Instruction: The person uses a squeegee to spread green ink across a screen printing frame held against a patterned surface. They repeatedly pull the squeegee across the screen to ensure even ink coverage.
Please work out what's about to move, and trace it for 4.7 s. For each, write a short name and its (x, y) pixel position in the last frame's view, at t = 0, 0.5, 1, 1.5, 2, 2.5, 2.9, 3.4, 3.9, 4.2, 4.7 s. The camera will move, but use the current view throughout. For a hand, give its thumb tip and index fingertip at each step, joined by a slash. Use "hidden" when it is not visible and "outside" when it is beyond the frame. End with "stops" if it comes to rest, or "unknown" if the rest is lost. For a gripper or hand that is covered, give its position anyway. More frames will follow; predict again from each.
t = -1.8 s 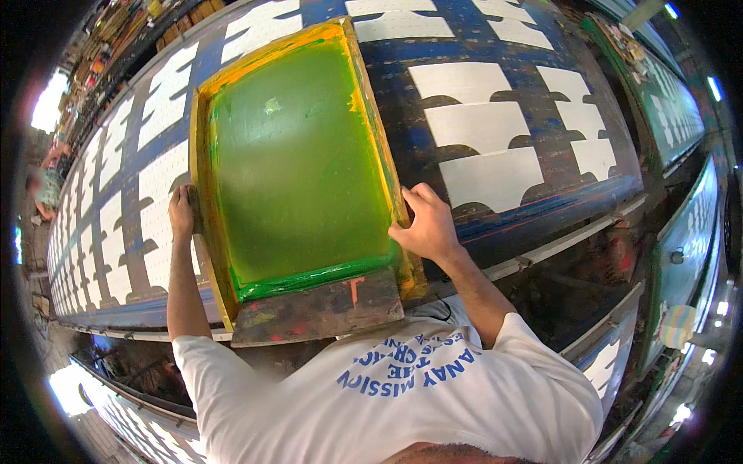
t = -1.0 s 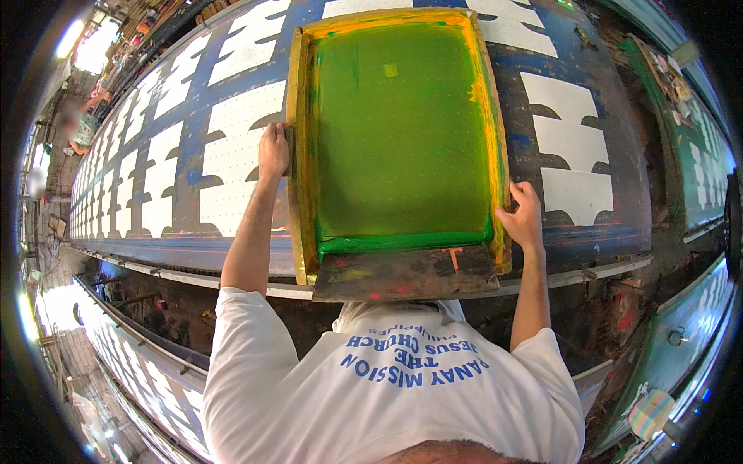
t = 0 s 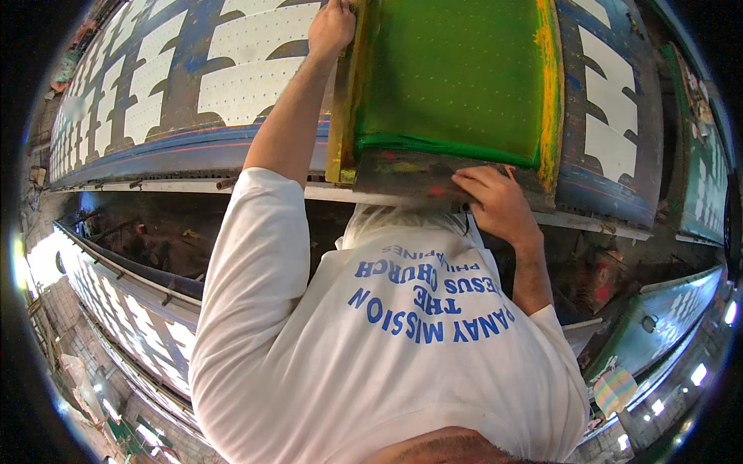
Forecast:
paint-stained wooden squeegee: (447, 177) (448, 171) (455, 135) outside outside (461, 30) (456, 161) (453, 168) (421, 182) (438, 185) (441, 188)
left hand: (343, 0)/(337, 6) (351, 4)/(349, 4) (351, 3)/(349, 6) (342, 2)/(340, 19) (339, 9)/(333, 20) (340, 3)/(335, 14) outside/(340, 5) (353, 4)/(340, 2) (337, 10)/(323, 10) (330, 11)/(315, 13) (326, 15)/(315, 18)
right hand: (470, 197)/(458, 175) (498, 185)/(476, 157) (484, 148)/(469, 122) outside outside (480, 37)/(465, 29) (475, 170)/(461, 149) (475, 182)/(460, 159) (550, 147)/(557, 131) (529, 153)/(541, 136) (534, 157)/(545, 139)

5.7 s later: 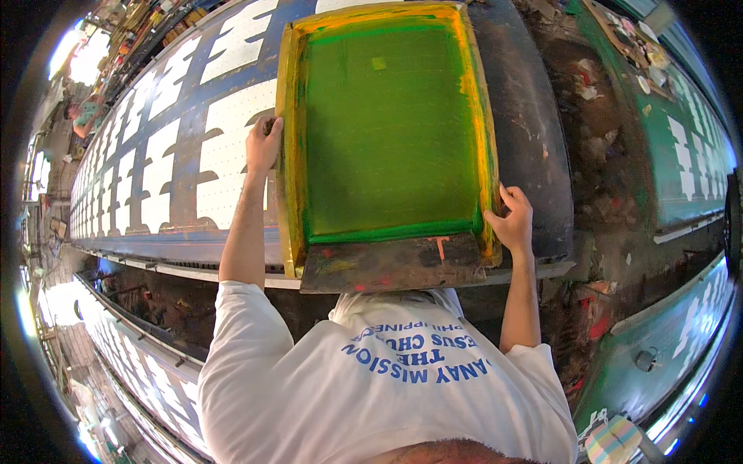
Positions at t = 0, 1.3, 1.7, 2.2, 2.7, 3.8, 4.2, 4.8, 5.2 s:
yellow wooden screen printing frame with green mesh: (390, 133) (384, 156) (384, 164) (378, 167) (374, 175) (379, 190) (378, 193) (374, 203) (366, 212)
paint-stained wooden squeegee: (392, 263) (397, 255) (397, 257) (392, 197) (391, 55) (390, 260) (389, 280) (381, 317) (370, 328)
left hand: (280, 120)/(274, 121) (300, 111)/(295, 113) (295, 119)/(292, 123) (290, 129)/(290, 129) (278, 142)/(281, 142) (279, 152)/(276, 145) (289, 158)/(277, 150) (277, 177)/(262, 168) (266, 190)/(250, 178)
right hand: (488, 211)/(500, 183) (416, 264)/(393, 243) (420, 267)/(396, 245) (406, 208)/(390, 186) (386, 62)/(383, 54) (403, 267)/(389, 252) (400, 291)/(386, 276) (449, 274)/(458, 252) (464, 265)/(474, 253)

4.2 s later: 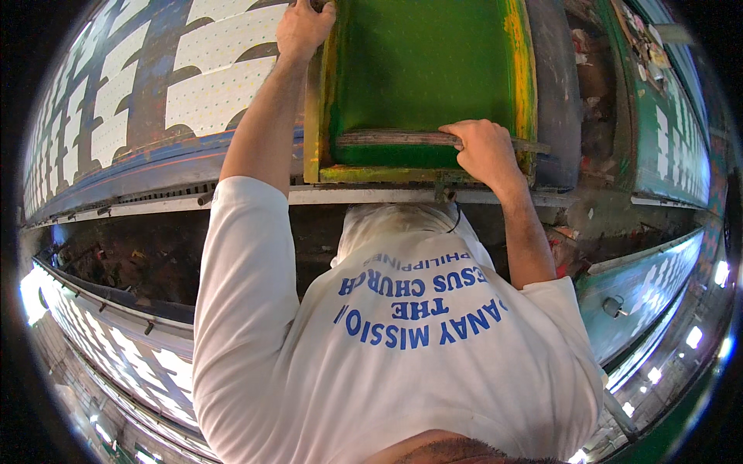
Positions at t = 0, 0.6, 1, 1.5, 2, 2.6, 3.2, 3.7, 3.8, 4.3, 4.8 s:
yellow wooden screen printing frame with green mesh: (424, 56) (417, 66) (422, 63) (403, 90) (282, 301) (418, 423) (571, 242) (558, 244) (562, 246) (513, 247) (518, 269)
paint-stained wooden squeegee: (441, 139) (426, 187) (415, 200) (463, 233) (446, 296) (439, 304) (517, 124) (534, 123) (533, 124) (576, 139) (570, 163)
left hand: (330, 4)/outside (312, 19)/(290, 13) (300, 27)/(277, 17) (232, 79)/(202, 79) (236, 405)/(225, 409) (458, 451)/(459, 452) (615, 298)/(615, 305) (604, 294)/(605, 301) (604, 294)/(604, 301) (591, 309)/(587, 309) (573, 316)/(572, 326)
right hand: (464, 146)/(445, 130) (509, 136)/(513, 118) (506, 140)/(513, 131) (523, 98)/(522, 85) (387, 88)/(359, 68) (341, 424)/(314, 427) (482, 207)/(446, 247) (490, 201)/(451, 234) (500, 203)/(457, 237) (580, 114)/(588, 152) (592, 150)/(597, 185)

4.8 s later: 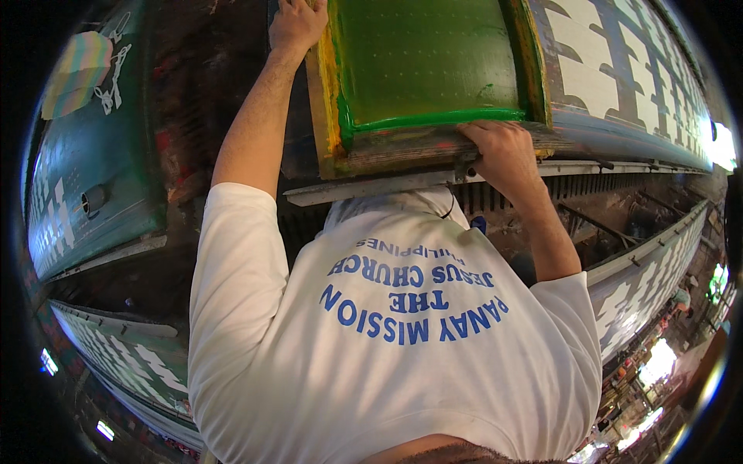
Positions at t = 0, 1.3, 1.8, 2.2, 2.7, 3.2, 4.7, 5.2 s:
yellow wooden screen printing frame with green mesh: (427, 49) (419, 14) (420, 12) (425, 22) (427, 11) (427, 9) outside (559, 11)
paint-stained wooden squeegee: (450, 142) outside outside outside (451, 83) (451, 90) (468, 86) (592, 97)
left hand: (322, 0)/outside outside outside outside outside outside outside outside
right hand: (481, 154)/(466, 128) outside outside outside (471, 80)/(460, 68) (479, 92)/(459, 72) (542, 51)/(546, 33) (615, 76)/(614, 63)

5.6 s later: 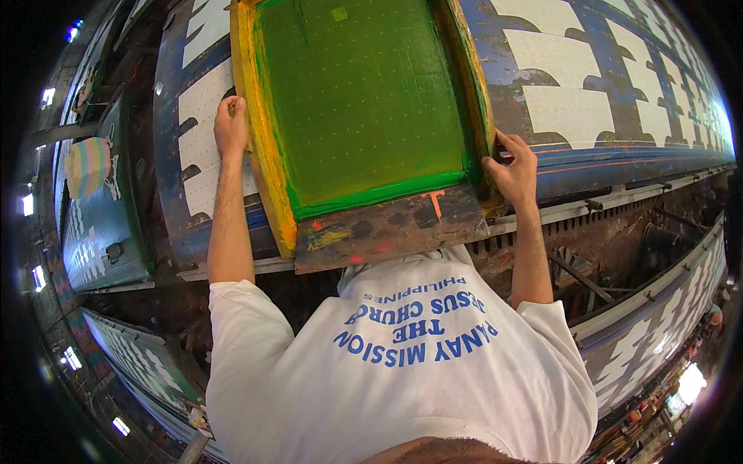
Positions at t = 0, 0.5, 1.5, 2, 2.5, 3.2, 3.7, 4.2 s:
yellow wooden screen printing frame with green mesh: (362, 93) (367, 105) (373, 115) (363, 106) (359, 107) (361, 108) (362, 105) (374, 111)
paint-stained wooden squeegee: (389, 230) (386, 229) (385, 211) (368, 122) outside outside (356, 13) (385, 188)
left hand: (242, 99)/(237, 99) (252, 97)/(245, 97) (260, 89)/(260, 87) (254, 92)/(261, 89) (248, 101)/(255, 99) (247, 105)/(253, 102) (249, 100)/(255, 98) (256, 91)/(261, 85)
right hand: (489, 158)/(494, 128) (456, 177)/(467, 139) (417, 219)/(390, 194) (393, 127)/(372, 110) outside outside (365, 14)/(370, 14) (400, 193)/(393, 185)

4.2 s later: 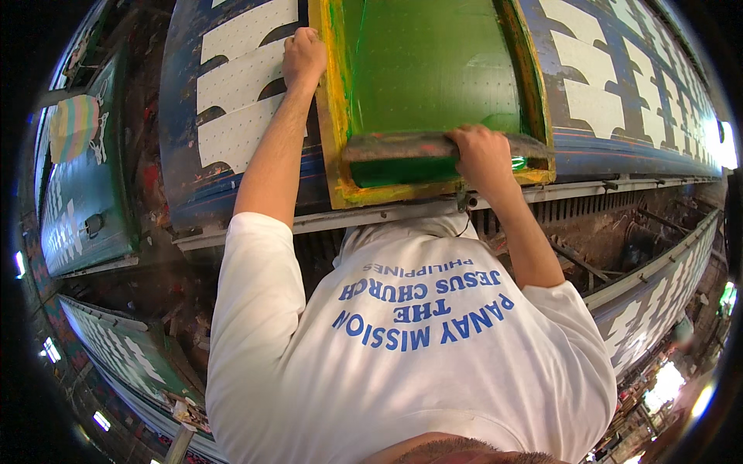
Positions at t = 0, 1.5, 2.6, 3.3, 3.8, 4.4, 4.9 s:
yellow wooden screen printing frame with green mesh: (430, 75) (432, 58) (586, 84) (549, 78) (564, 83) (570, 84) (573, 80)
paint-stained wooden squeegee: (447, 146) (452, 185) (609, 179) (606, 173) (598, 165) (601, 157) (586, 76)
left hand: (309, 33)/(311, 31) (293, 35)/(288, 42) (498, 21)/(477, 18) (495, 23)/(475, 17) (504, 24)/(490, 18) (511, 26)/(493, 18) (514, 26)/(500, 25)
right hand: (463, 152)/(456, 143) (526, 130)/(535, 108) (629, 139)/(630, 122) (622, 167)/(622, 140) (606, 173)/(598, 156) (608, 166)/(602, 148) (591, 84)/(584, 73)

